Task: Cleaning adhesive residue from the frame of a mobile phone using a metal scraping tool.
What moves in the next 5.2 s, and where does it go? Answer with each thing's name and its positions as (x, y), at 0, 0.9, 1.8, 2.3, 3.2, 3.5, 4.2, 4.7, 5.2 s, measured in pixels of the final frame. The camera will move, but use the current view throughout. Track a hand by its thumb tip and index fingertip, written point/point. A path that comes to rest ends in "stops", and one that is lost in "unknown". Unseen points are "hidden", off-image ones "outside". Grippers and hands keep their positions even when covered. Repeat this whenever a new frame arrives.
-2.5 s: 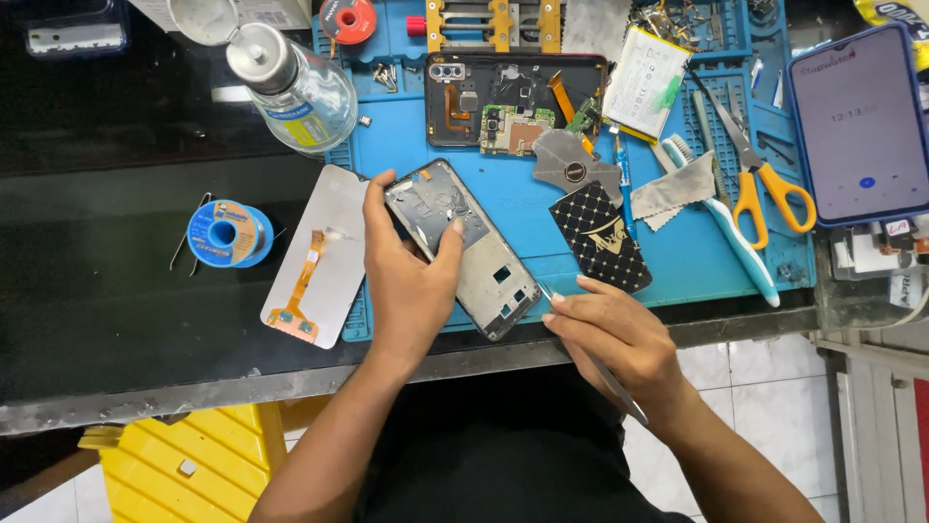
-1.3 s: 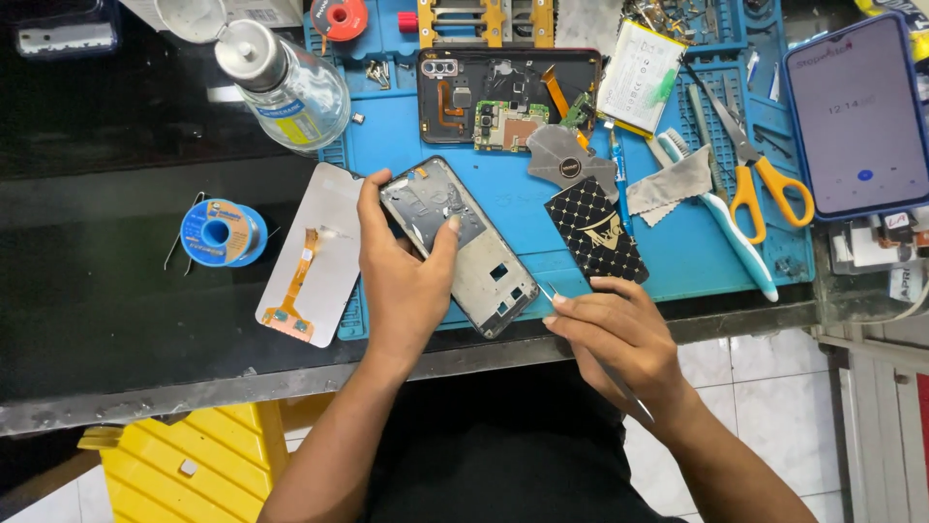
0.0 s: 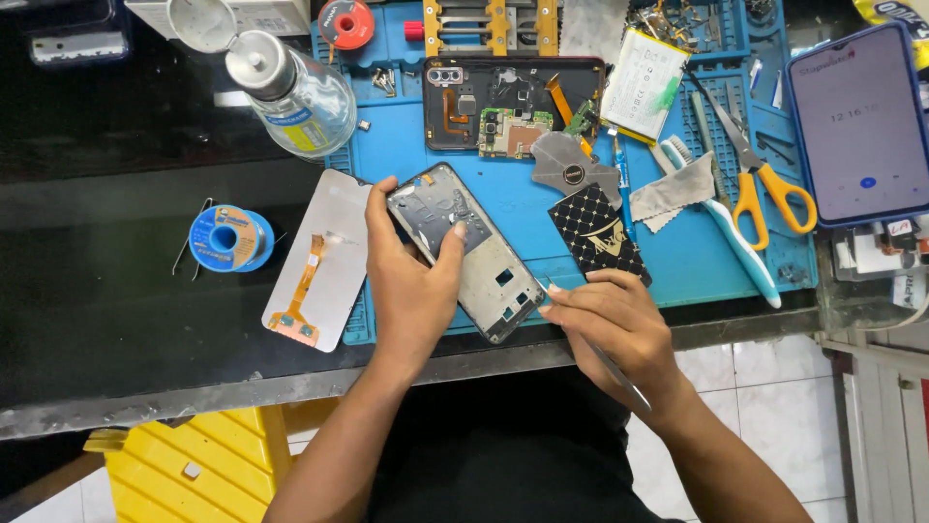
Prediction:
metal scraping tool: (597, 349) (599, 352) (596, 350) (592, 340) (593, 344) (588, 331) (590, 336) (598, 344) (591, 347)
right hand: (553, 309)/(543, 317) (557, 312)/(550, 319) (559, 318)/(548, 316) (555, 307)/(544, 305) (558, 311)/(546, 309) (552, 301)/(541, 298) (553, 303)/(541, 300) (555, 310)/(553, 309) (554, 313)/(546, 317)

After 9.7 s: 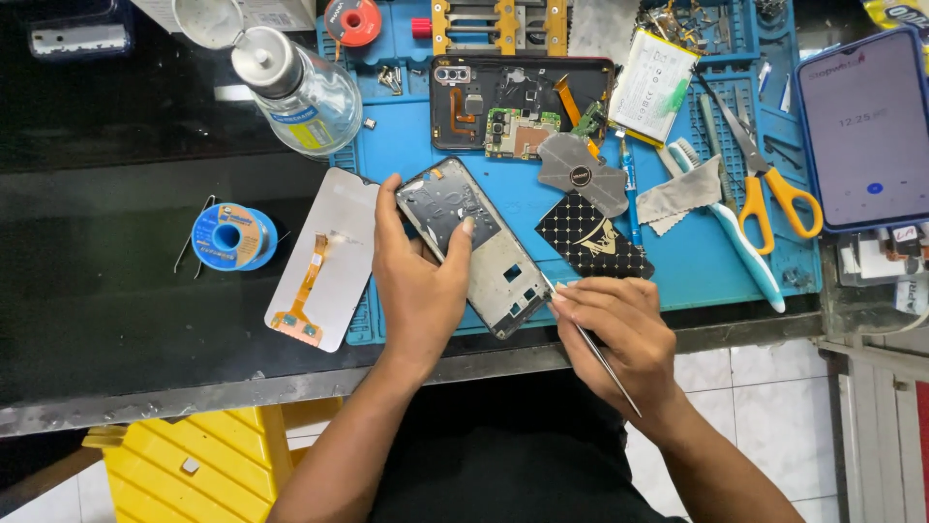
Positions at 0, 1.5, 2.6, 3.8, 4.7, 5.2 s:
black and gold patterned card: (595, 241) (595, 241) (588, 239) (573, 229) stops
right hand: (562, 302)/(553, 307) (563, 303)/(558, 311) (561, 304)/(560, 310) (561, 302)/(565, 316) (554, 285)/(556, 292) (560, 293)/(562, 298)

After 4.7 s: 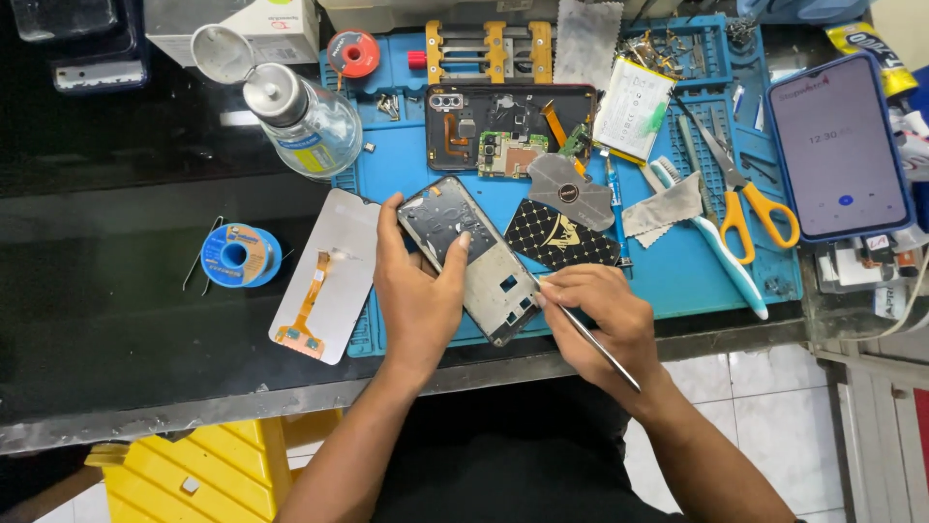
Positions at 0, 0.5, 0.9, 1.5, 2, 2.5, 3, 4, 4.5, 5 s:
metal scraping tool: (586, 334) (593, 342) (597, 342) (596, 343) (589, 327) (580, 308) (618, 325) (600, 311) (594, 320) (593, 320)
right hand: (544, 294)/(546, 300) (550, 302)/(551, 306) (552, 306)/(551, 307) (551, 305)/(546, 304) (543, 292)/(537, 288) (530, 276)/(525, 272) (557, 297)/(556, 280) (546, 275)/(546, 264) (542, 282)/(544, 275) (536, 282)/(541, 276)

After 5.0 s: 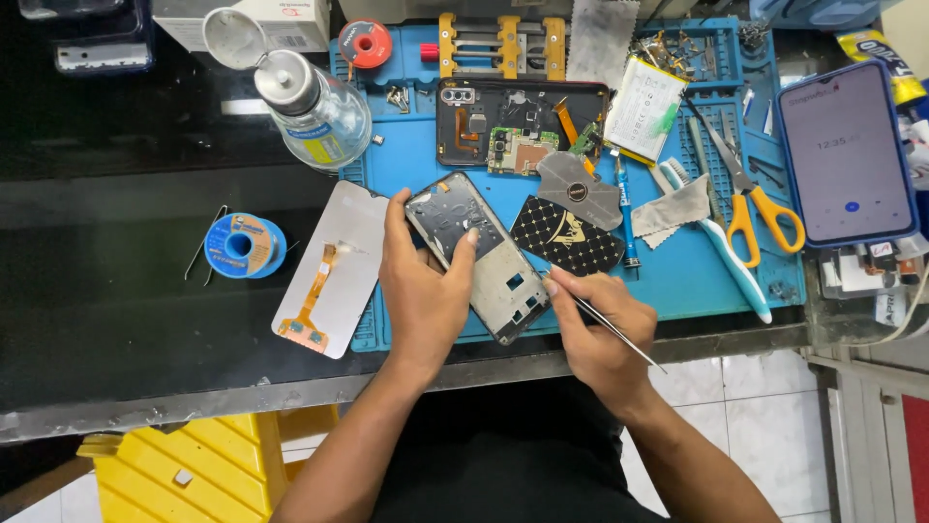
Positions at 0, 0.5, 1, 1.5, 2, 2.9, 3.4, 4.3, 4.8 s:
metal scraping tool: (601, 320) (591, 305) (594, 310) (582, 319) (581, 331) (597, 347) (583, 322) (568, 308) (569, 304)
right hand: (544, 281)/(549, 274) (536, 271)/(538, 264) (540, 282)/(539, 268) (537, 277)/(536, 275) (542, 284)/(538, 284) (551, 297)/(551, 301) (536, 276)/(536, 279) (529, 264)/(522, 257) (527, 263)/(523, 257)

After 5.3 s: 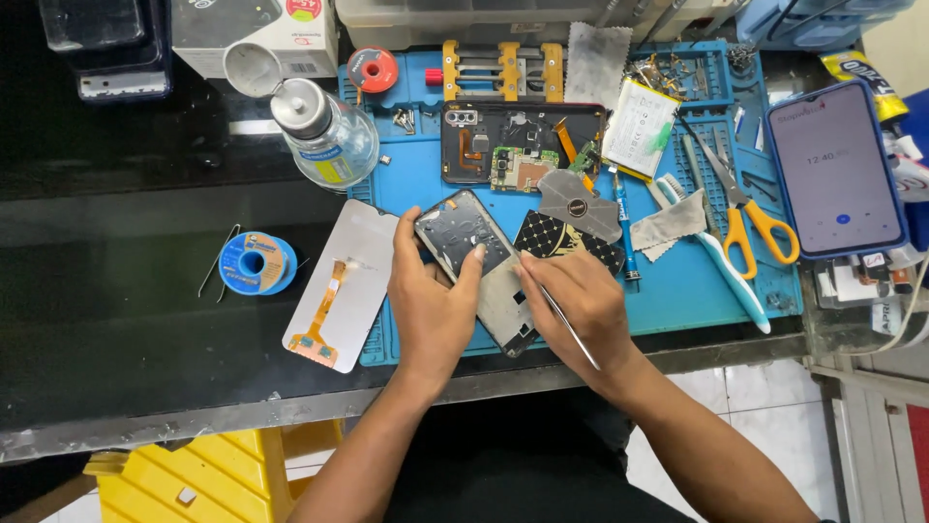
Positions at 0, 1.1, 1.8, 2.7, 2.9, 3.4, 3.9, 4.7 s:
metal scraping tool: (557, 309) (553, 291) (568, 305) (556, 280) (557, 288) (589, 295) (545, 289) (554, 314)
right hand: (519, 266)/(517, 263) (512, 249)/(507, 249) (520, 261)/(520, 255) (508, 242)/(509, 241) (512, 247)/(511, 246) (543, 251)/(531, 244) (515, 237)/(517, 239) (529, 261)/(526, 259)

